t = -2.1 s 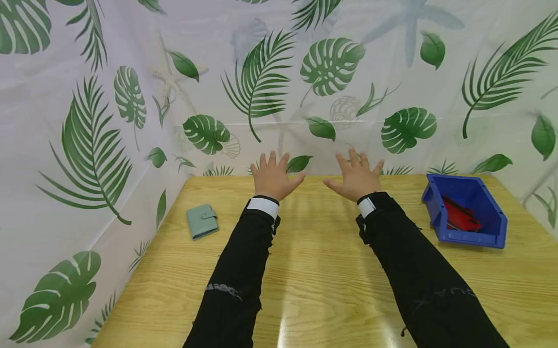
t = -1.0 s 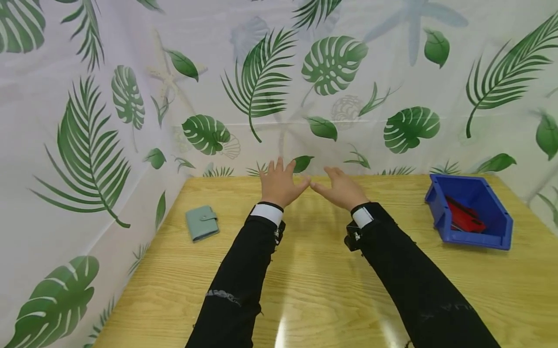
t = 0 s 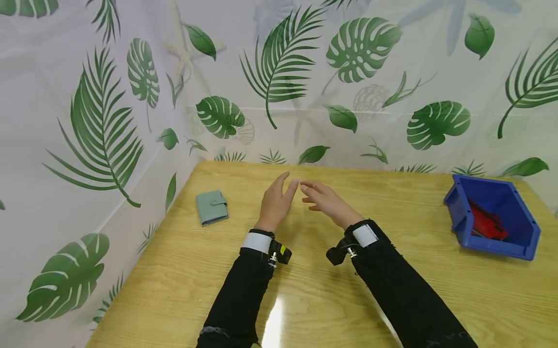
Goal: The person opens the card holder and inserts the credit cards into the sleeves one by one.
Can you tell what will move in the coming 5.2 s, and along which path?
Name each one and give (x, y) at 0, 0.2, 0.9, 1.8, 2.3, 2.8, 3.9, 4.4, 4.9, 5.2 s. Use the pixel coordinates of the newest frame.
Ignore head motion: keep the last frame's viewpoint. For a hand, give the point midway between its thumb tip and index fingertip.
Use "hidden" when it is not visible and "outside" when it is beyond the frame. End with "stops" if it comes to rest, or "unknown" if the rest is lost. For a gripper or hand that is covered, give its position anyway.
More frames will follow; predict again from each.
pale green card holder: (212, 207) (212, 207) (213, 206) (277, 219) (312, 237) (322, 241) stops
left hand: (299, 175) (276, 180) (221, 196) (283, 209) (315, 227) (323, 233) stops
right hand: (309, 183) (310, 183) (322, 188) (333, 208) (333, 219) (332, 235) (330, 235) (337, 231) (351, 228) (354, 232)

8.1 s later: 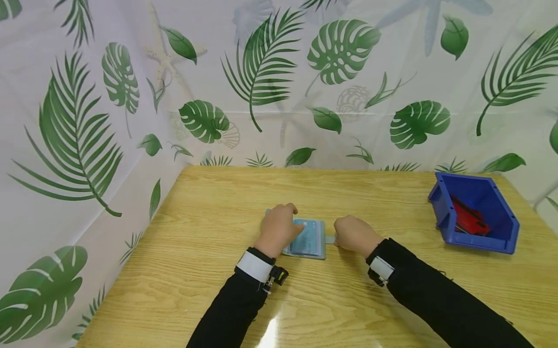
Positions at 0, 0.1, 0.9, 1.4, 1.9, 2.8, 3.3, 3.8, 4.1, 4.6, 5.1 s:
left hand: (306, 217) (313, 218) (321, 226) (316, 219) (286, 222) (317, 219) (318, 218) (290, 217) (283, 217) (316, 218) (318, 218)

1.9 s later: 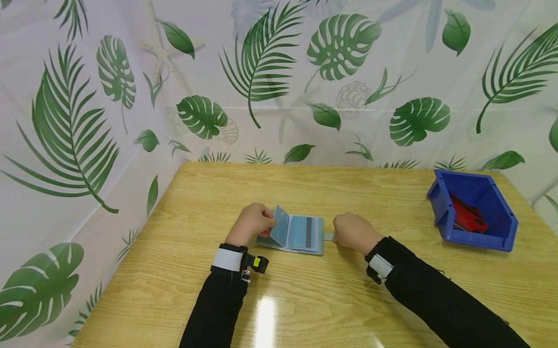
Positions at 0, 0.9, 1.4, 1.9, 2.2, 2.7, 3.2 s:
left hand: (284, 219) (316, 216) (316, 215) (289, 214) (282, 215) (315, 216) (316, 215)

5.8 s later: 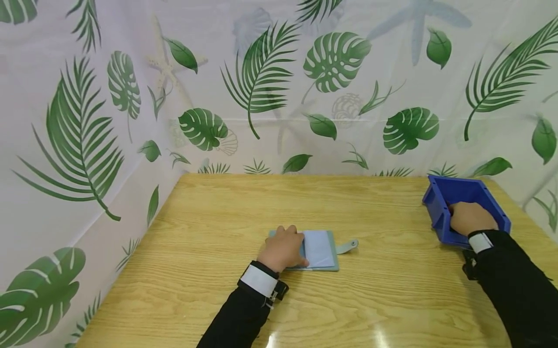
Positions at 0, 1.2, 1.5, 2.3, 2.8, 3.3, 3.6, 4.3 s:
red VIP card: hidden (427, 178) (385, 186) (318, 216) (312, 217) (288, 234) (287, 238) (298, 246)
left hand: (313, 245) (312, 242) (312, 232) (317, 205) (311, 205) (292, 219) (292, 224) (302, 233)

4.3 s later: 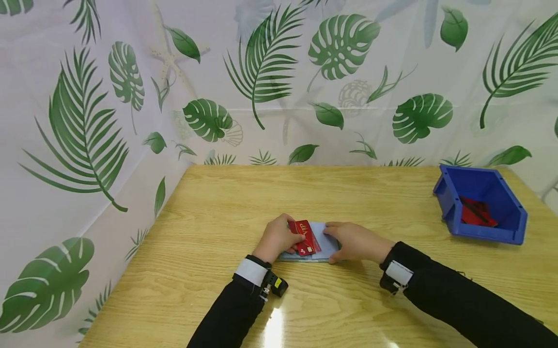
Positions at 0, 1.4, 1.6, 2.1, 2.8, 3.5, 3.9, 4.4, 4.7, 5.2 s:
pale green card holder: (312, 243) (307, 242) (306, 242) (308, 242) (328, 237) (327, 238) stops
red VIP card: (303, 239) (322, 237) (320, 238) (321, 240) (341, 235) (339, 234) (334, 230) (325, 234) (319, 233) hidden
left hand: (307, 225) (331, 230) (329, 231) (321, 230) (320, 231) (320, 230) (320, 229) (323, 228) (324, 218) (323, 223)
right hand: (330, 240) (329, 236) (328, 237) (329, 240) (350, 229) (345, 231) (335, 216) (323, 217) stops

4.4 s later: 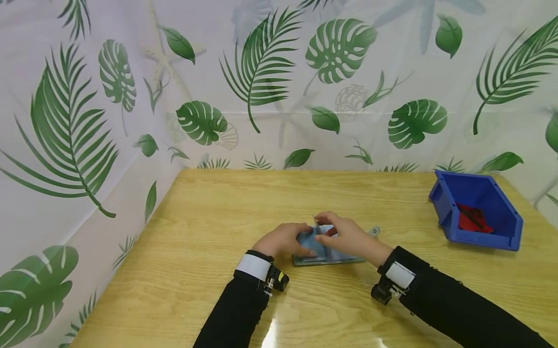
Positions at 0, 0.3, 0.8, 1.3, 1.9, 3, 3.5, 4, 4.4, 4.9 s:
red VIP card: (323, 239) (316, 238) hidden hidden (316, 246) stops

